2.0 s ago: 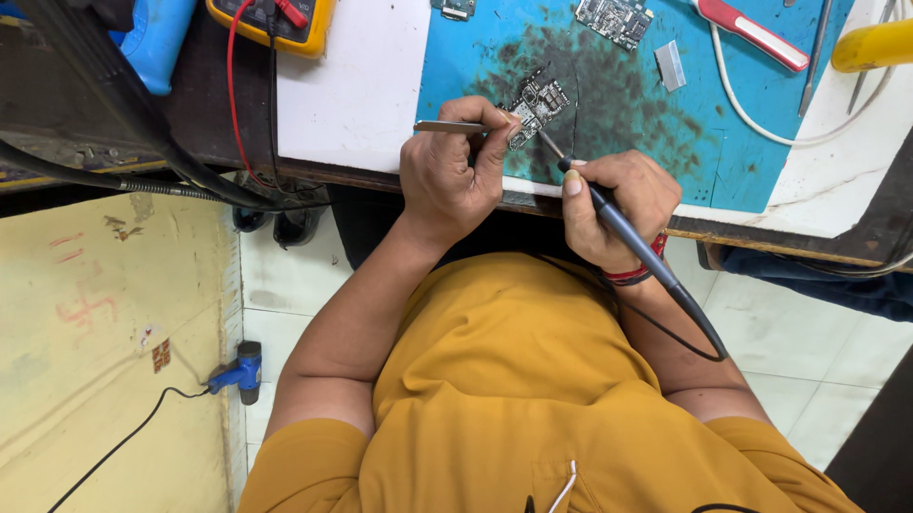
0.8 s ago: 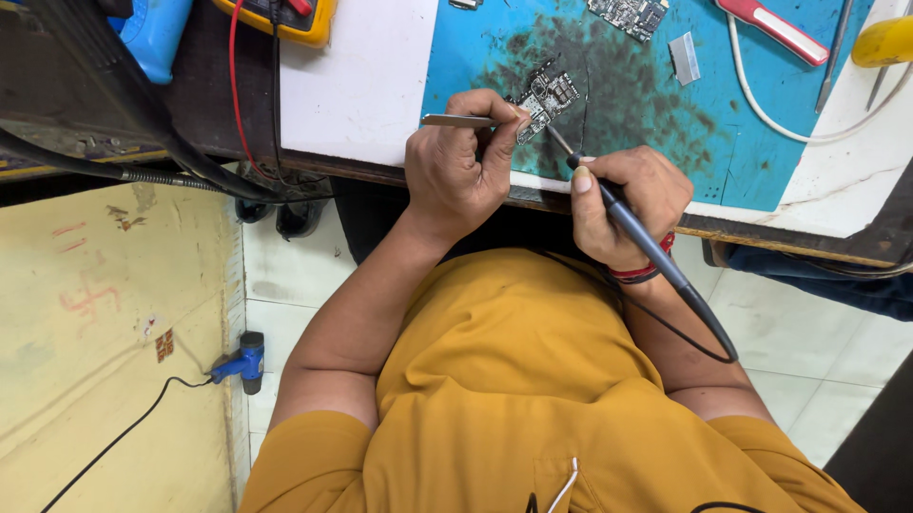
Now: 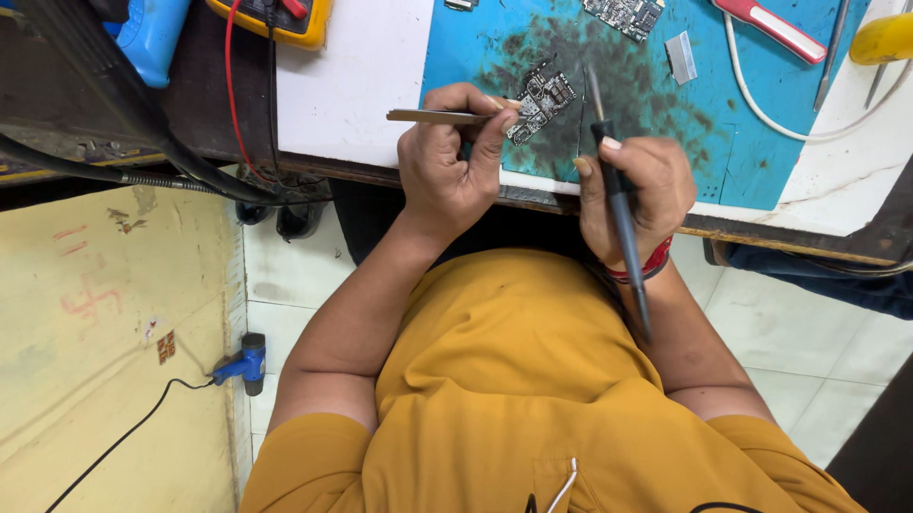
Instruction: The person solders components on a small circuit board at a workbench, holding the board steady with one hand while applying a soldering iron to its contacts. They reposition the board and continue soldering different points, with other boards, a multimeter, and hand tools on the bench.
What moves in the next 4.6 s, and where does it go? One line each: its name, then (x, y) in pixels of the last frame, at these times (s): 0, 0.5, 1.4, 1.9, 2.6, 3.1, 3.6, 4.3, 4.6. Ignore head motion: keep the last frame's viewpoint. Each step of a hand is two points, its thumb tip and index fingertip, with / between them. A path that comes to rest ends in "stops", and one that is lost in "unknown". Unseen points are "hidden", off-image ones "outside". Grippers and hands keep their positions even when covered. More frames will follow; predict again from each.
blue-grey soldering iron: (619, 207) (650, 221) (645, 223) (644, 224) (645, 222) (643, 223) stops
right hand: (579, 155)/(609, 150) (587, 163)/(598, 164) (584, 162)/(596, 164) (584, 163)/(594, 165) (582, 160)/(594, 162) (582, 161)/(594, 166) stops

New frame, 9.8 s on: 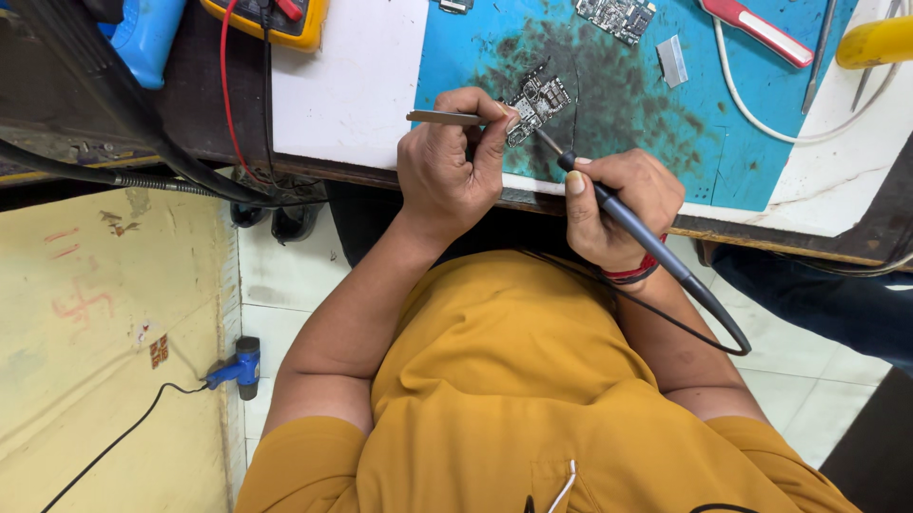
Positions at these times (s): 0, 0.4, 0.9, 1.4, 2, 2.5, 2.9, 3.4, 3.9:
blue-grey soldering iron: (635, 225) (633, 225) (633, 225) (632, 229) (619, 216) (663, 216) (649, 223) stops
metal tweezers: (455, 118) (456, 121) (458, 122) (459, 120) (403, 161) (416, 120) (462, 122) stops
left hand: (514, 113)/(495, 113) (513, 116)/(495, 113) (515, 114)/(497, 115) (514, 115)/(494, 112) (452, 135)/(426, 133) (481, 114)/(467, 105) (517, 117)/(499, 112) stops
right hand: (573, 165)/(586, 167) (574, 165)/(586, 168) (572, 166)/(584, 166) (568, 167)/(583, 168) (577, 164)/(607, 151) (587, 157)/(595, 152) (580, 163)/(590, 162) stops

